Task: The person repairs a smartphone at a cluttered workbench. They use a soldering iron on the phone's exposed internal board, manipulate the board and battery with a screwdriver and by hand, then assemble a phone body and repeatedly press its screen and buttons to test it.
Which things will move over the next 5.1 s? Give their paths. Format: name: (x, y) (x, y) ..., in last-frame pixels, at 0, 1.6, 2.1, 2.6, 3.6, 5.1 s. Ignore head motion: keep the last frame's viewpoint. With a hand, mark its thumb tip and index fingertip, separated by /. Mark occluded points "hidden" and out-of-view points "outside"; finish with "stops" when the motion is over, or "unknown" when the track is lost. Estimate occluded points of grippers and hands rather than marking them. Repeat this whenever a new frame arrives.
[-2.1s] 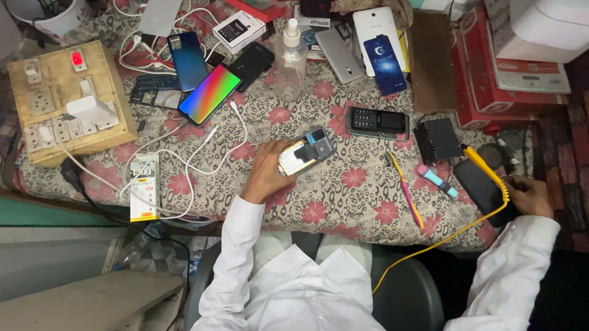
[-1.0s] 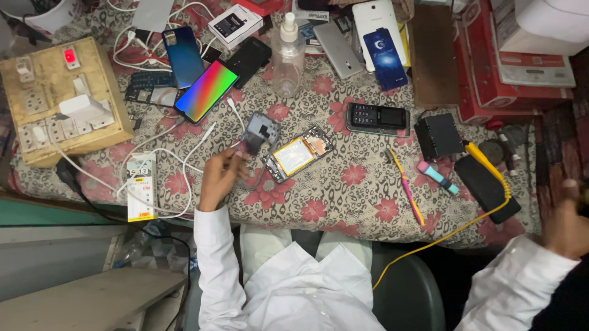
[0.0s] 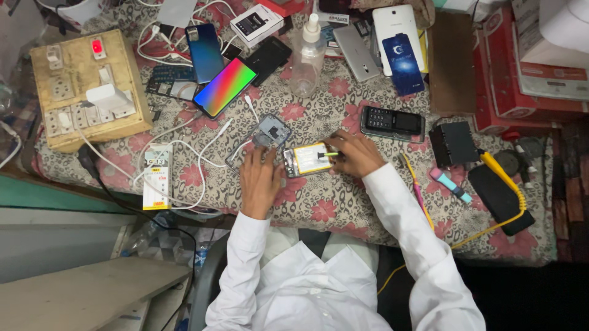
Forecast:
grey phone back frame: (259, 143) (278, 159) stops
opened smartphone with exposed battery: (315, 158) (340, 172) stops
black and green screwdriver: (331, 154) hidden hidden hidden (339, 179) (326, 164)
yellow soldering iron: (491, 163) (491, 163) (491, 163) (491, 163) (491, 163) (500, 178)
left hand: (280, 166)/(274, 147) (336, 190)/(327, 158) (336, 190)/(327, 158) (339, 190)/(335, 149) (342, 176)/(341, 176) (327, 161)/(327, 162)
right hand: (334, 174)/(325, 140) outside unknown

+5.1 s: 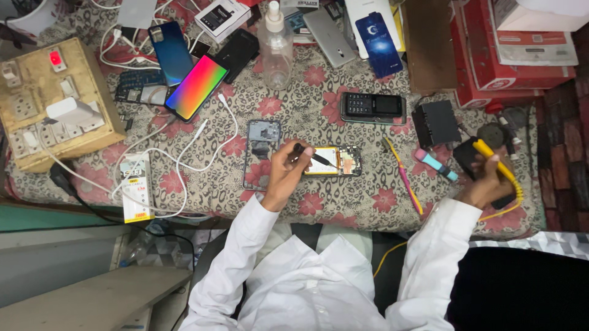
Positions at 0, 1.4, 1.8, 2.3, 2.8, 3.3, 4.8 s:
yellow soldering iron: (486, 152) (412, 167) (405, 175) (403, 163) (406, 177) stops
left hand: (311, 152)/(312, 153) (322, 154)/(327, 153) (321, 161)/(323, 157) (321, 161)/(321, 158) (316, 161)/(318, 158) (320, 165)/(325, 156) (319, 159)/(321, 154)
right hand: (500, 146)/(503, 138) (424, 157)/(422, 157) (417, 170)/(410, 173) (422, 169)/(411, 159) (409, 172)/(411, 173) (404, 175)/(404, 171) (409, 172)/(408, 172)

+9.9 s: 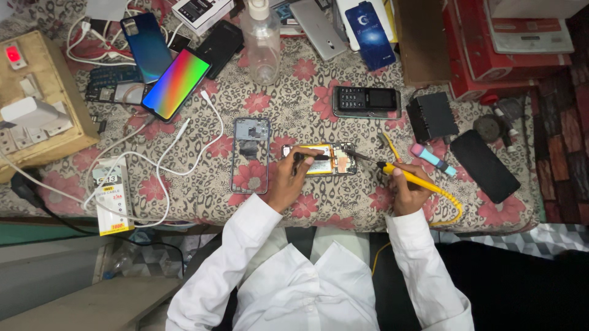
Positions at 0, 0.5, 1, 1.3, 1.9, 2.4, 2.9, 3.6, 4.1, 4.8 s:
left hand: (311, 158)/(313, 156) (312, 158)/(314, 155) (312, 158)/(314, 156) (310, 159)/(313, 156) (316, 167)/(317, 155) stops
right hand: (398, 169)/(397, 166) (403, 171)/(402, 168) (405, 172)/(404, 172) (404, 175)/(403, 174) (405, 176)/(404, 176) (405, 177)/(405, 176) (405, 175)/(402, 178) (406, 177)/(404, 179) stops

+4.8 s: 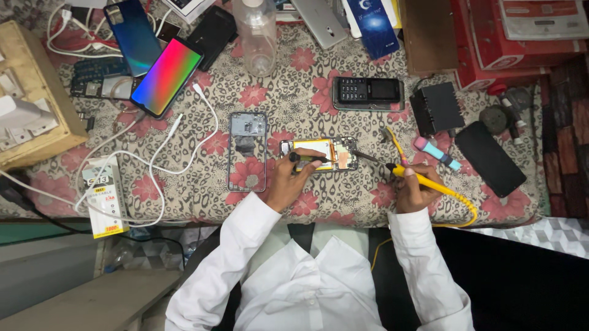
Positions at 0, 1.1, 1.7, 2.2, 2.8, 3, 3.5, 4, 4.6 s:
yellow soldering iron: (405, 173) (404, 174) (404, 174) (404, 174) (404, 174) (402, 174) (394, 184) (403, 182) (399, 180)
right hand: (410, 170)/(409, 171) (409, 170)/(409, 172) (411, 170)/(410, 173) (410, 170)/(409, 171) (409, 169)/(409, 168) (406, 172)/(406, 171) (395, 182)/(399, 180) (408, 180)/(407, 180) (403, 176)/(403, 178)

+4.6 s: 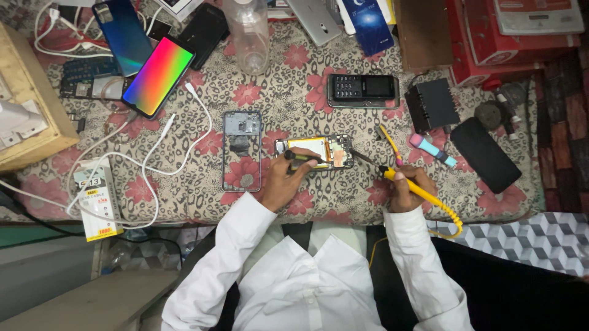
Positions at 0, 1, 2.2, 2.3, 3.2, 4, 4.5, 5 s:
right hand: (399, 173)/(399, 175) (408, 175)/(408, 180) (410, 178)/(409, 176) (409, 177)/(409, 177) (401, 173)/(399, 176) (396, 172)/(394, 175) (389, 168)/(387, 171) (388, 168)/(386, 171)

